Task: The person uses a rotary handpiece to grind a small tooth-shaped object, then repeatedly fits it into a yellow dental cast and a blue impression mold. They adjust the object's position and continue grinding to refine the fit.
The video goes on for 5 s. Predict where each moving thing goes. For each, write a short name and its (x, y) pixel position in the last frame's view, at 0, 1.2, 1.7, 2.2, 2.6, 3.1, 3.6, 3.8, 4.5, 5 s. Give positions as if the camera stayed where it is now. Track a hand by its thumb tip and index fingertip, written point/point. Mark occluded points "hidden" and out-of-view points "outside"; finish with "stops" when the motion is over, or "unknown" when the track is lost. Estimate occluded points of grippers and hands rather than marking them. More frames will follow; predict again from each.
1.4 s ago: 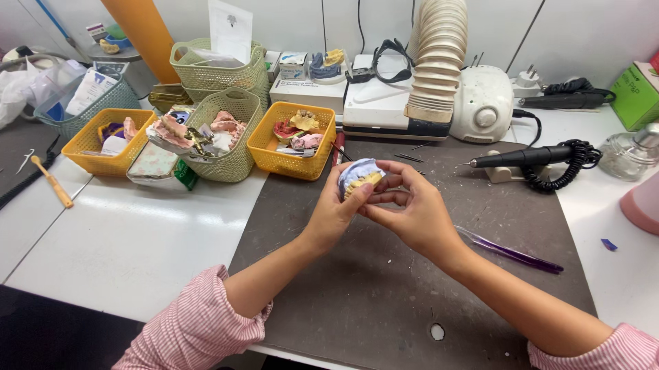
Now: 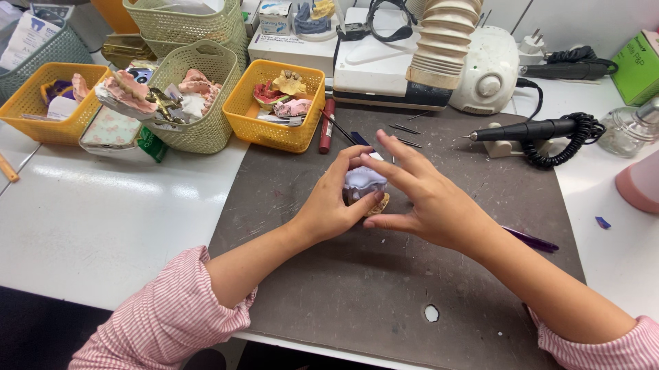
pale blue dental mold: (364, 179) (374, 198) (381, 201) (412, 158) (392, 160) (378, 180) (377, 176) (379, 175) (388, 170) (383, 168)
yellow dental cast: (377, 205) hidden hidden (368, 206) (368, 197) (355, 182) (358, 183) (361, 184) (373, 185) (359, 172)
left hand: (379, 197)/(368, 148) (365, 198)/(370, 150) (372, 202)/(383, 160) (370, 204)/(348, 148) (372, 216)/(355, 169) (372, 207)/(355, 140) (371, 200)/(360, 157) (372, 200)/(362, 157) (367, 190)/(356, 157) (364, 192)/(356, 147)
right hand: (369, 226)/(361, 160) (372, 211)/(360, 185) (381, 229)/(374, 182) (429, 151)/(403, 139) (402, 175)/(392, 142) (384, 208)/(375, 158) (387, 192)/(375, 158) (390, 192)/(375, 159) (375, 204)/(386, 145) (390, 195)/(389, 164)

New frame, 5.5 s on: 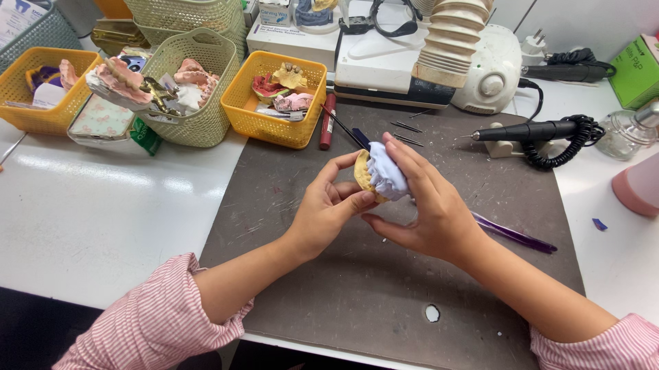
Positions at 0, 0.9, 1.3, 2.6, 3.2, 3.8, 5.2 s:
pale blue dental mold: (387, 171) (386, 177) (383, 179) (367, 200) (364, 204) (365, 210) (362, 198)
yellow dental cast: (364, 176) (383, 200) (382, 201) (368, 221) (366, 222) (365, 227) (363, 216)
left hand: (369, 196)/(365, 157) (372, 226)/(376, 161) (365, 222)/(371, 171) (367, 233)/(373, 151) (370, 233)/(380, 179) (368, 241)/(376, 192) (367, 232)/(366, 189)
right hand: (370, 219)/(390, 147) (381, 216)/(386, 163) (383, 222)/(381, 163) (371, 242)/(371, 184) (373, 235)/(369, 190) (371, 240)/(369, 193) (366, 234)/(359, 174)

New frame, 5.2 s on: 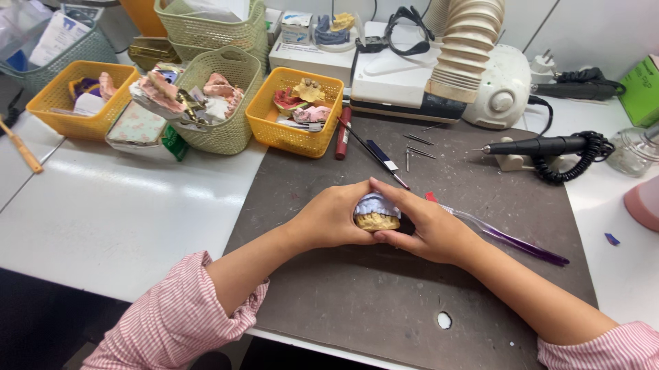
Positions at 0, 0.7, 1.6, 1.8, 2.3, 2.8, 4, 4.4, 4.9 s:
pale blue dental mold: (376, 206) (379, 207) (378, 207) (375, 206) (372, 198) (378, 199) (378, 203) (393, 179) (392, 178)
left hand: (381, 238)/(379, 197) (382, 241)/(381, 197) (376, 237)/(381, 188) (376, 231)/(380, 186) (378, 225)/(377, 174) (373, 228)/(386, 180) (372, 237)/(376, 160) (370, 237)/(372, 150) (367, 233)/(365, 212)
right hand: (380, 240)/(373, 183) (384, 240)/(378, 183) (381, 242)/(381, 178) (378, 237)/(383, 189) (377, 229)/(381, 186) (387, 224)/(393, 187) (389, 219)/(389, 195) (419, 168)/(405, 170) (424, 170)/(425, 171)

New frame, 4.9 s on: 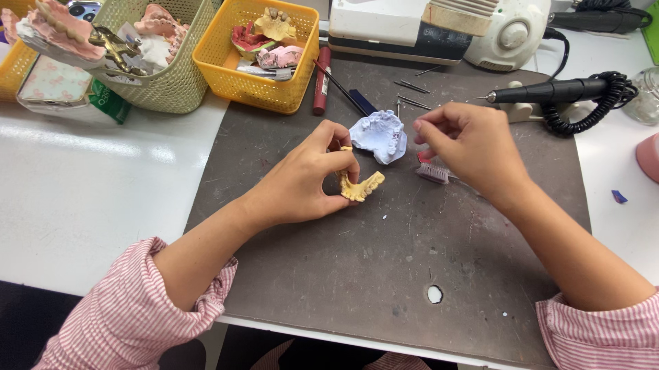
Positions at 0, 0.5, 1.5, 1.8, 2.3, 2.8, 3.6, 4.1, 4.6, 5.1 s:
yellow dental cast: (357, 185) (362, 196) (363, 173) (363, 177) (364, 179) (359, 178) (366, 191) (362, 185) (363, 188) (379, 176)
black rotary handpiece: (549, 91) (549, 91) (594, 71) (569, 35) (562, 35) (568, 39) (573, 53) (575, 52) (578, 50) (613, 48)
left hand: (350, 203)/(347, 180) (363, 220)/(360, 193) (361, 196)/(359, 189) (358, 200)/(355, 195) (362, 202)/(360, 193) (354, 204)/(347, 198) (354, 216)/(357, 203) (362, 212)/(352, 203) (357, 215)/(344, 210) (363, 197)/(370, 182)
right hand: (417, 126)/(418, 127) (533, 107)/(518, 127) (584, 50)/(575, 78) (551, 21)/(537, 32) (545, 29)/(534, 38) (557, 27)/(535, 41) (573, 26)/(546, 49) (575, 28)/(547, 50) (577, 25)/(551, 47) (632, 15)/(597, 31)

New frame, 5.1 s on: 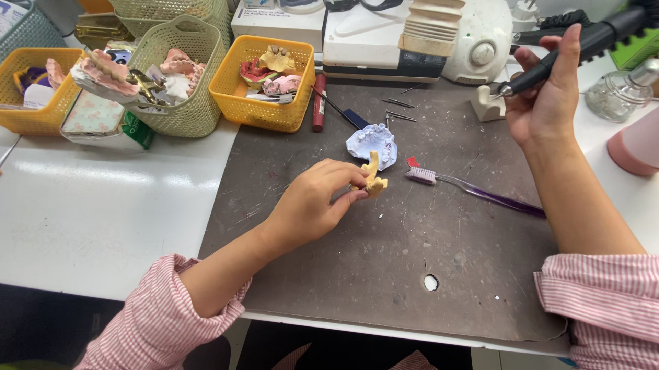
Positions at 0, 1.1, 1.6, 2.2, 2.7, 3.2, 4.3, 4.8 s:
yellow dental cast: (372, 177) (379, 201) (378, 203) (392, 208) (395, 212) (395, 205) (406, 203) (407, 217)
black rotary handpiece: (561, 59) (437, 232) (436, 239) (425, 218) (428, 210) (430, 203) (450, 202) (446, 211)
left hand: (360, 197)/(364, 183) (375, 229)/(376, 216) (375, 237)/(372, 223) (385, 221)/(380, 219) (384, 222)/(385, 219) (381, 228)/(384, 196) (402, 233)/(415, 181) (411, 231)/(413, 190)
right hand: (573, 31)/(549, 46) (400, 229)/(416, 225) (407, 237)/(414, 232) (400, 227)/(412, 227) (405, 225)/(415, 225) (403, 220)/(409, 212) (420, 207)/(440, 203) (417, 214)/(434, 206)

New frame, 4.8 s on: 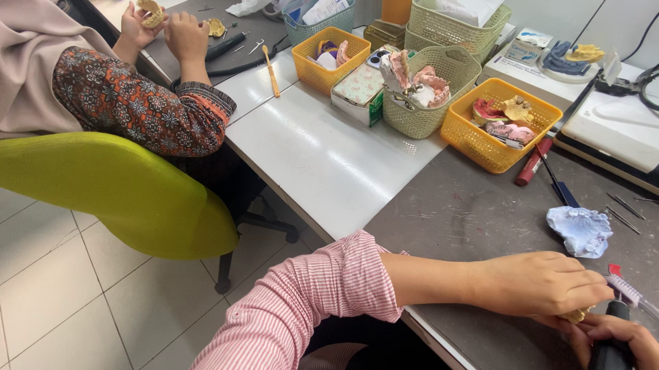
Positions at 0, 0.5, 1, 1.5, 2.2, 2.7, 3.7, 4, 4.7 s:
yellow dental cast: (575, 314) (566, 291) (575, 286) (578, 293) (600, 265) stops
black rotary handpiece: (613, 342) (638, 366) (634, 360) (613, 360) outside outside outside outside outside
small tooth-shaped piece: hidden hidden hidden hidden (608, 320) (588, 302) (592, 344) (597, 350) (592, 346)
left hand: (569, 330)/(604, 294) (566, 323)/(575, 274) (562, 322)/(572, 274) (552, 320)/(576, 280) (590, 323)/(607, 304) (572, 306)/(585, 297) (584, 346)/(598, 337) (586, 352)/(598, 344) (586, 348)/(590, 340)
right hand: (568, 321)/(600, 328) (584, 324)/(605, 305) (572, 318)/(590, 293) (566, 323)/(580, 296) (600, 330)/(631, 333) (636, 358)/outside outside outside outside

